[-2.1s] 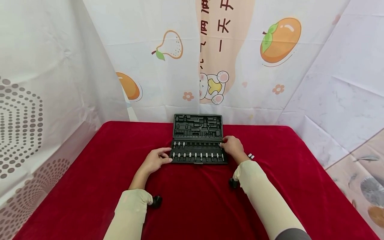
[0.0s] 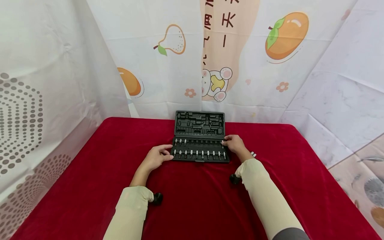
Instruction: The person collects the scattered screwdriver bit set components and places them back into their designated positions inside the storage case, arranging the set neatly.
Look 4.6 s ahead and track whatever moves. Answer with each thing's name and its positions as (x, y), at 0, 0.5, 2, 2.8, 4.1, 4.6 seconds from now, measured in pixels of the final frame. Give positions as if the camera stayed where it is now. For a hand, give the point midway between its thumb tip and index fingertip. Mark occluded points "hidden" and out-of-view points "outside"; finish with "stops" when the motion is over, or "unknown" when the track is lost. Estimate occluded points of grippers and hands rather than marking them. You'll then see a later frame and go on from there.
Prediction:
right hand: (223, 141) (223, 140) (229, 140) (241, 147) (250, 155) (247, 150)

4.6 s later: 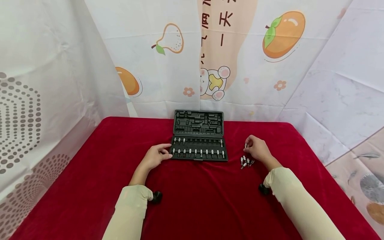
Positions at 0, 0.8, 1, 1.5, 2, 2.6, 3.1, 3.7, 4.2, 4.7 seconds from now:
silver socket bit: (246, 145) (233, 139) (230, 138) (221, 139) (217, 141) stops
right hand: (246, 148) (231, 140) (229, 140) (220, 141) (216, 141) (218, 140) (217, 141) stops

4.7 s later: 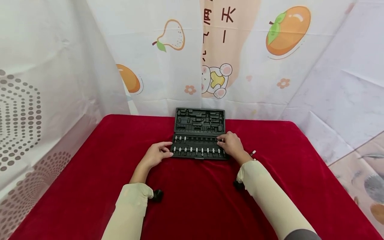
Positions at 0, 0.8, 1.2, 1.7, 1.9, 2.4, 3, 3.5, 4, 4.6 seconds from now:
silver socket bit: (243, 158) (243, 158) (243, 158) (243, 158) (243, 158) (243, 158) (243, 157) (243, 153) (242, 146) (232, 141)
right hand: (217, 142) (224, 140) (229, 141) (236, 148) (239, 151) (243, 158) (243, 159) (242, 155) (241, 148) (231, 142)

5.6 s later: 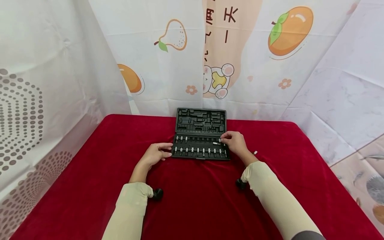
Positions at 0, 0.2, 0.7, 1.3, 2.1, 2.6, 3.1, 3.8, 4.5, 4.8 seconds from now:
right hand: (220, 140) (219, 141) (215, 143) (212, 144) (211, 146) (211, 145) (211, 146) (212, 147) (216, 145) (216, 142)

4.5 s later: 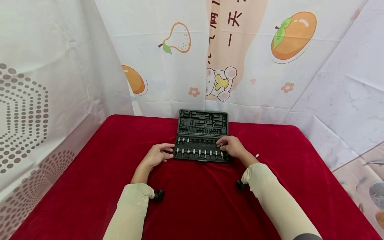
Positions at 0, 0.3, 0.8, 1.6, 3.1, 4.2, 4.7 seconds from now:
right hand: (218, 147) (217, 144) (217, 142) (215, 142) (224, 140) (242, 151) (247, 158)

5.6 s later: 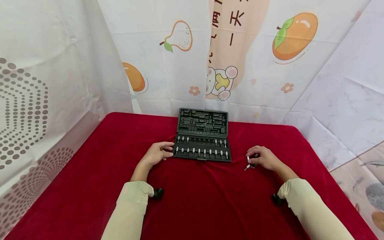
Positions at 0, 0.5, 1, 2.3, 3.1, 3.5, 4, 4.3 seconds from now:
silver socket bit: (248, 159) (246, 154) (241, 154) (237, 147) (227, 142) (221, 141) (217, 140) (215, 140)
right hand: (247, 160) (246, 156) (242, 154) (236, 148) (227, 144) (220, 143) (216, 141) (214, 141)

